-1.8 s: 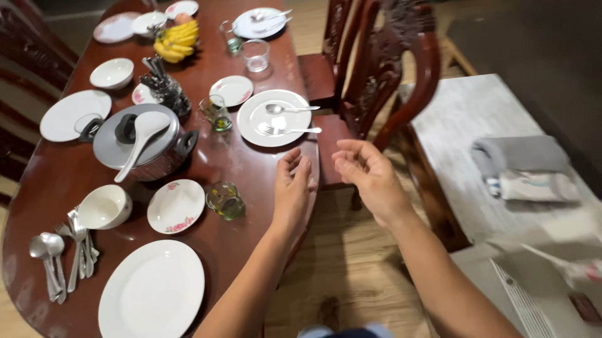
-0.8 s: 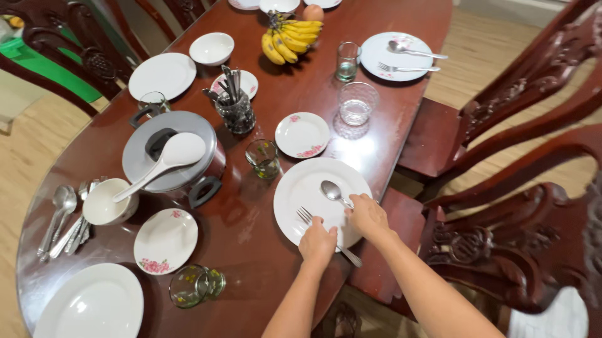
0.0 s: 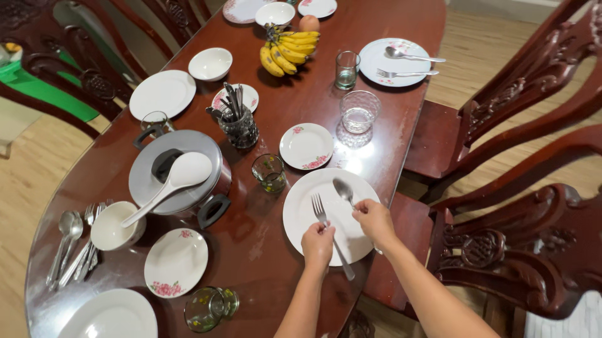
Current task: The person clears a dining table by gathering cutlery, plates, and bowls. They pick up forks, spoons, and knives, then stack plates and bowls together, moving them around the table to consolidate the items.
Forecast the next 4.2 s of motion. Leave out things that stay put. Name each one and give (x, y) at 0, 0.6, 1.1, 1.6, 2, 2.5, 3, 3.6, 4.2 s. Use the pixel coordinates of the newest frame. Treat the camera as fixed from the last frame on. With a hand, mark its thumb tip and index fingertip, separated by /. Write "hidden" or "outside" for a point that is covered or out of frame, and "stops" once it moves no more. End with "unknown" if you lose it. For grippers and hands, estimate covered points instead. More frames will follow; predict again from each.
silver fork: (330, 235) (348, 202) (373, 151) (404, 88) (411, 83) (405, 87) (401, 87) (348, 94) (204, 188)
silver spoon: (357, 210) (352, 198) (375, 152) (408, 90) (414, 85) (409, 87) (404, 88) (352, 93) (218, 187)
silver fork: (405, 74) (405, 74) (405, 74) (405, 74) (420, 81) (428, 67) (429, 72) (376, 87) (236, 190)
silver spoon: (410, 55) (410, 55) (410, 55) (410, 55) (410, 55) (410, 55) (429, 64) (370, 73) (218, 180)
left hand: (334, 226)/(330, 225) (342, 188)/(353, 186) (372, 138)/(381, 139) (405, 74)/(411, 78) (412, 71)/(417, 75) (406, 74)/(409, 80) (400, 75)/(404, 80) (348, 81)/(351, 85) (203, 179)/(211, 175)
right hand: (353, 212)/(356, 208) (354, 198)/(355, 196) (394, 115)/(396, 110) (415, 65)/(421, 60) (411, 85)/(411, 82) (426, 69)/(425, 64) (429, 69)/(429, 70) (367, 82)/(368, 86) (225, 195)/(223, 186)

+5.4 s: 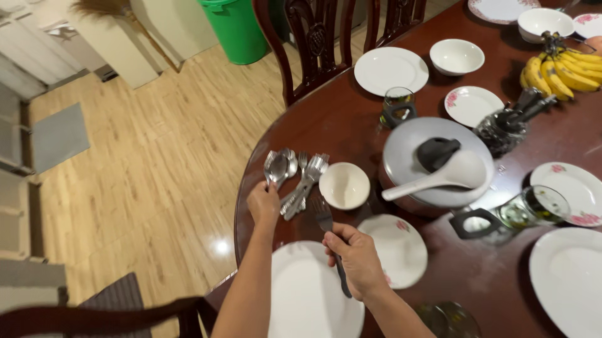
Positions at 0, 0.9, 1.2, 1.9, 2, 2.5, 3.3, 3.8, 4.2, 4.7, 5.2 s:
silver fork: (334, 244) (314, 208) (310, 216) (299, 206) (300, 197) (295, 200) stops
large plain white plate: (578, 286) (578, 286) (578, 286) (578, 286) (578, 286) (578, 286) (578, 286) (576, 294) (566, 299) outside (415, 276)
left hand: (273, 181)/(271, 185) (273, 174)/(272, 176) (269, 181)/(271, 185) (302, 196)/(310, 201) (304, 189)/(305, 194) (303, 192)/(299, 189) (543, 259)/(527, 231) (533, 287)/(499, 264) (522, 293)/(494, 268) (550, 303)/(533, 280) (345, 297)/(328, 267)
right hand: (327, 234)/(321, 231) (312, 198)/(309, 193) (310, 202)/(308, 197) (310, 206)/(313, 202) (318, 214)/(321, 208) (349, 234)/(351, 230) (573, 256)/(579, 242) outside outside outside (484, 266)/(496, 224)

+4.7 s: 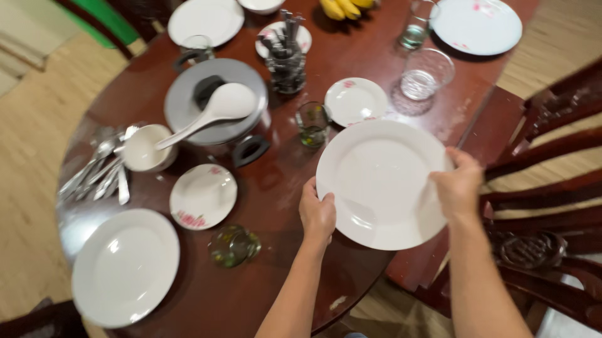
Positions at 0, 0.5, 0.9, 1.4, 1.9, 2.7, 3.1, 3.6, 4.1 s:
large plain white plate: (385, 184) (169, 203) (98, 256) (131, 257) (128, 261) (121, 254) stops
left hand: (329, 194)/(322, 179) (105, 240)/(91, 218) (45, 275)/(38, 270) (83, 271)/(73, 269) (82, 273)/(76, 271) (134, 195)/(122, 178) (356, 89)/(343, 69) (470, 29)/(453, 29) (457, 43)/(423, 52)
right hand: (431, 174)/(447, 148) (217, 174)/(224, 132) (125, 228)/(141, 199) (164, 236)/(180, 210) (163, 239)/(176, 212) (190, 202)/(207, 182) (411, 100)/(425, 89) (516, 37)/(523, 40) (486, 61)/(499, 65)

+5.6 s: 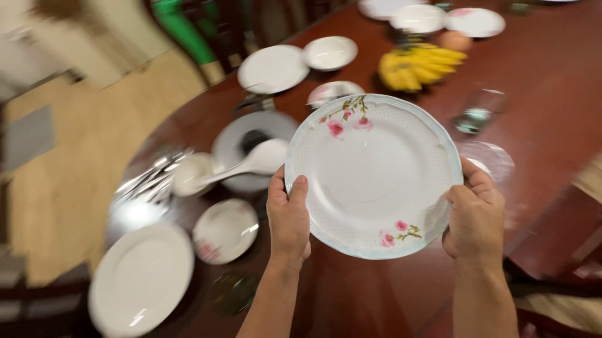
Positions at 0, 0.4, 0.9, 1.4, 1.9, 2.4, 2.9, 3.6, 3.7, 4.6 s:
large blue-rimmed floral plate: (373, 176) (178, 217) (133, 271) (148, 262) (141, 254) stops
small saucer with pink flowers: (404, 183) (404, 183) (404, 183) (404, 183) (404, 183) (404, 183) (404, 183) (406, 199) (410, 198) (251, 215)
left hand: (300, 177)/(299, 165) (104, 242)/(108, 225) (91, 289)/(89, 282) (111, 277)/(107, 271) (92, 284)/(67, 279) (253, 220)/(248, 192) (412, 211)/(383, 200) (395, 211)/(370, 205) (398, 211)/(374, 204) (208, 227)/(205, 214)
right hand: (447, 189)/(448, 157) (243, 212)/(245, 179) (180, 265)/(191, 238) (188, 267)/(205, 242) (178, 268)/(195, 242) (310, 221)/(333, 201) (433, 187)/(449, 174) (437, 210)/(443, 192) (441, 210)/(448, 192) (286, 235)/(295, 199)

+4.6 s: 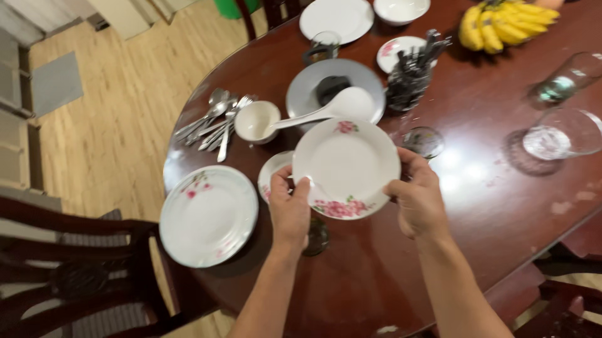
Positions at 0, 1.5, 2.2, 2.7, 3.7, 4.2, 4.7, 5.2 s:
small saucer with pink flowers: (346, 168) (298, 183) (291, 168) stops
left hand: (305, 179)/(298, 167) (286, 201)/(273, 193) (146, 225)/(142, 201) outside outside outside outside (316, 1)/outside
right hand: (386, 187)/(391, 152) (332, 184)/(332, 166) (186, 195)/(191, 173) outside outside outside outside (320, 31)/(332, 39)

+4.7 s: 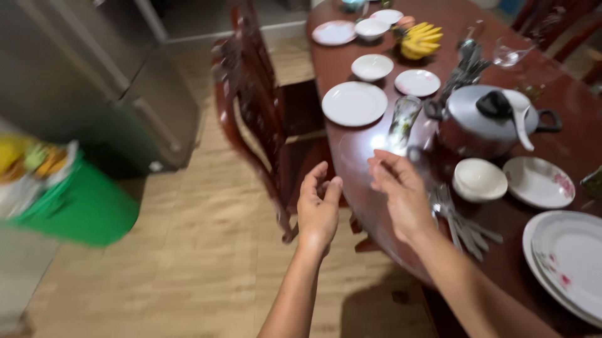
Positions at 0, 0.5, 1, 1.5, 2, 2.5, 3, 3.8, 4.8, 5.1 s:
large plain white plate: (355, 103) (355, 103) (366, 137) (362, 140) (373, 110) (495, 124) outside outside outside hidden
left hand: (340, 182)/(326, 167) (352, 117)/(346, 112) (346, 120)/(340, 115) (342, 118)/(337, 117) (352, 89)/(350, 90) (451, 103)/(457, 97) outside (601, 279)/(588, 263) (482, 90)/(477, 70) (391, 55)/(384, 46)
right hand: (380, 171)/(376, 159) (375, 129)/(380, 127) (384, 163)/(403, 164) (385, 170)/(399, 168) (402, 143)/(416, 142) (550, 185)/(576, 185) outside outside (544, 82)/(575, 66) (411, 44)/(425, 38)

